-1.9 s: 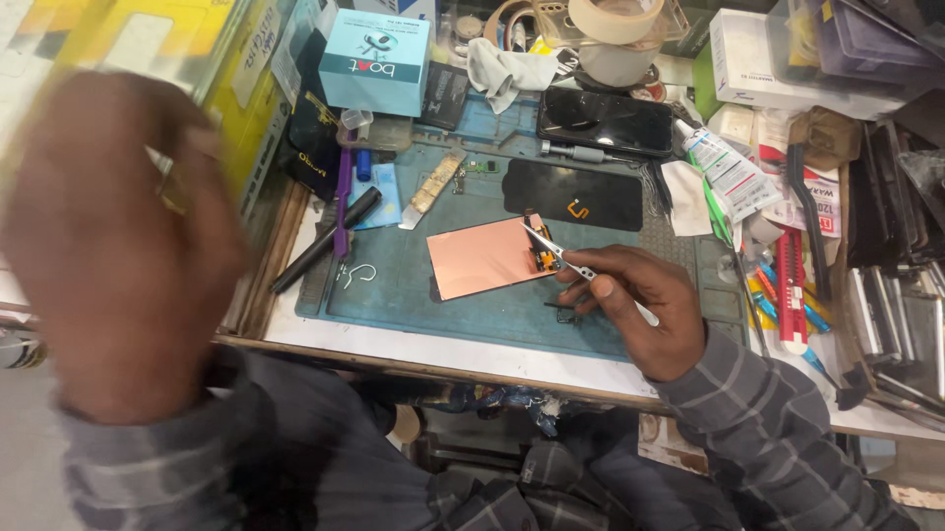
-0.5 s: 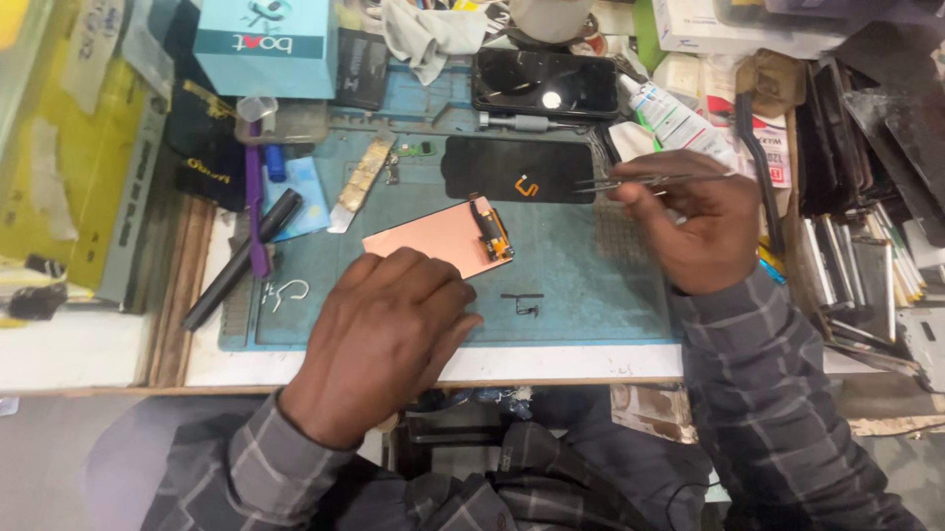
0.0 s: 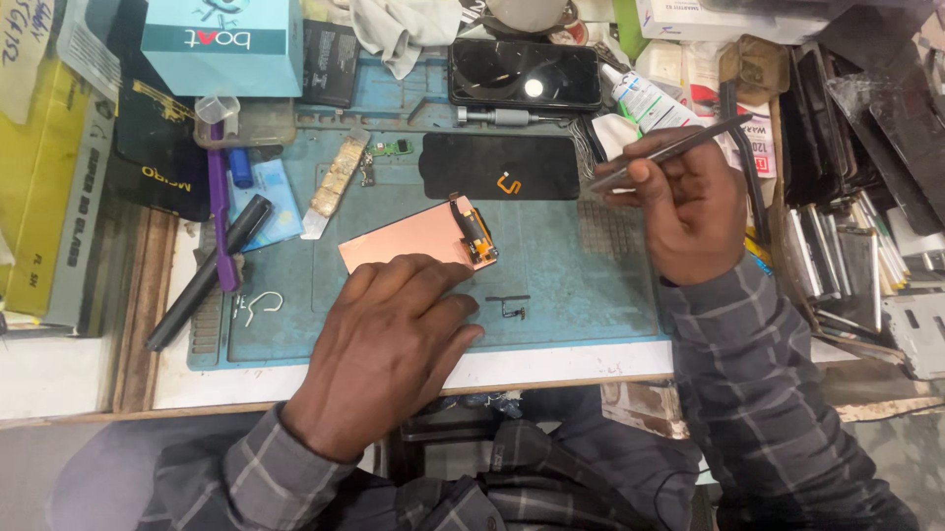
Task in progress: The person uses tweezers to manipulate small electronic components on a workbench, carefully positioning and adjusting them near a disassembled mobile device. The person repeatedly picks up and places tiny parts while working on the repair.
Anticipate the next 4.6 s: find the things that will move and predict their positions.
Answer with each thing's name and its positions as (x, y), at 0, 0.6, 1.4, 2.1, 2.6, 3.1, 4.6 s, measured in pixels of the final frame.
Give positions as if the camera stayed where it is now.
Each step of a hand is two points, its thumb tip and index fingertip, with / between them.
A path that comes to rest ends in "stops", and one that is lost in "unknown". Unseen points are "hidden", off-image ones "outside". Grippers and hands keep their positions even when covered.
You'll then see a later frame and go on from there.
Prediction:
metal tweezers: (667, 152) (709, 140) (677, 155) (670, 156) (670, 156) (666, 160) (662, 174)
right hand: (640, 165)/(641, 151) (678, 143)/(683, 144) (652, 171)/(657, 160) (646, 174)/(649, 161) (647, 175)/(649, 163) (643, 179)/(648, 163) (637, 195)/(646, 182)

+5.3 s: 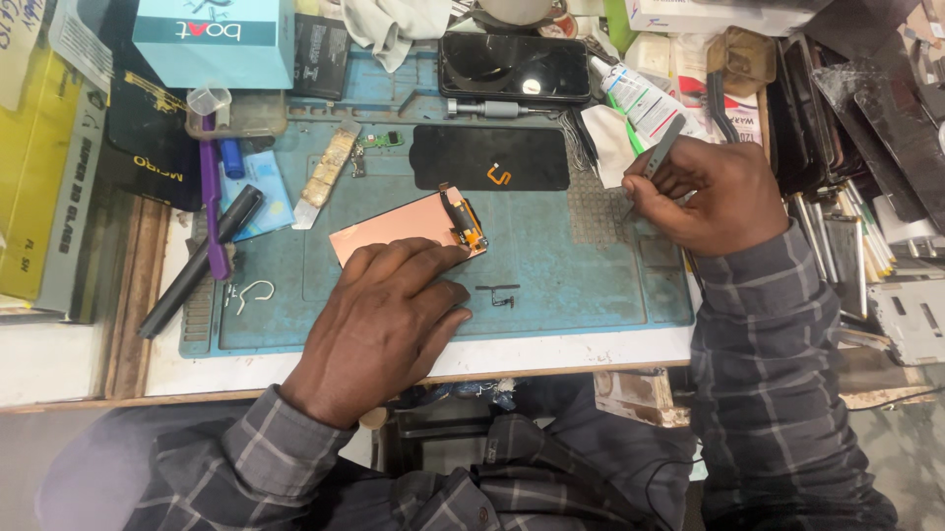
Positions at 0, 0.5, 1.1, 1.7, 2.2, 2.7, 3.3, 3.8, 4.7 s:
metal tweezers: (657, 158) (653, 168) (656, 167) (588, 218) (581, 224) (607, 196) (602, 203) stops
left hand: (463, 322)/(456, 301) (463, 321)/(456, 301) (463, 322)/(456, 301) (516, 324)/(501, 286) (510, 301)/(499, 296) (141, 224)/(118, 209) outside outside outside
right hand: (629, 183)/(646, 180) (626, 196)/(633, 184) (629, 195)/(637, 180) (575, 224)/(565, 224) (567, 230)/(557, 230) (589, 204)/(580, 195) (580, 210)/(570, 203) stops

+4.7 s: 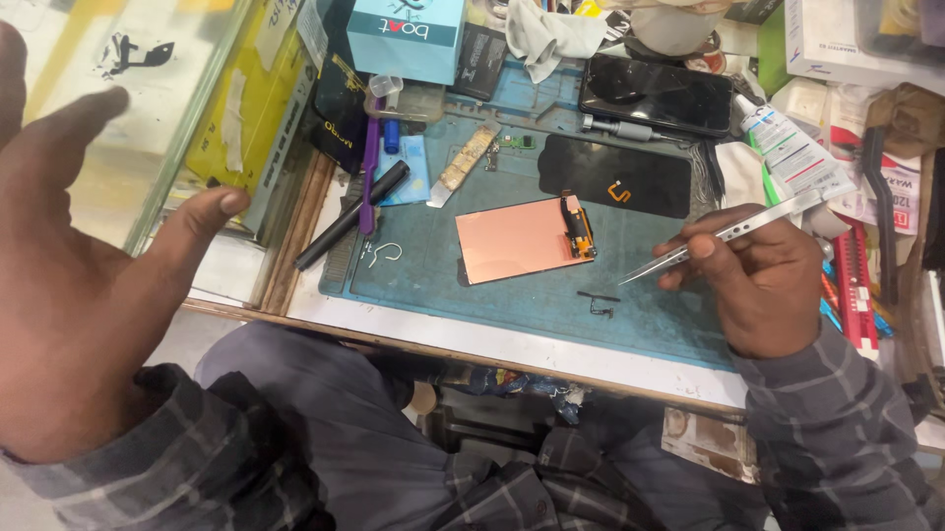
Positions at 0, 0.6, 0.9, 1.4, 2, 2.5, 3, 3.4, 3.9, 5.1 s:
metal tweezers: (715, 240) (713, 238) (713, 240) (720, 236) (750, 232) (708, 256) (680, 264) (676, 264) (670, 271) (677, 270)
left hand: (221, 212)/(105, 131) (259, 191)/(109, 91) (261, 202)/(152, 83) (260, 191)/(127, 74) (554, 311)/(555, 297) (554, 325)/(548, 313) (600, 395)/(604, 305) (605, 409)/(598, 302) (605, 409)/(594, 302) (589, 407)/(585, 306)
right hand: (698, 239)/(686, 235) (696, 242)/(684, 236) (694, 242)/(682, 234) (697, 238)/(688, 232) (708, 240)/(708, 228) (671, 264)/(677, 250) (660, 277)/(655, 268) (651, 278)/(652, 273) stops

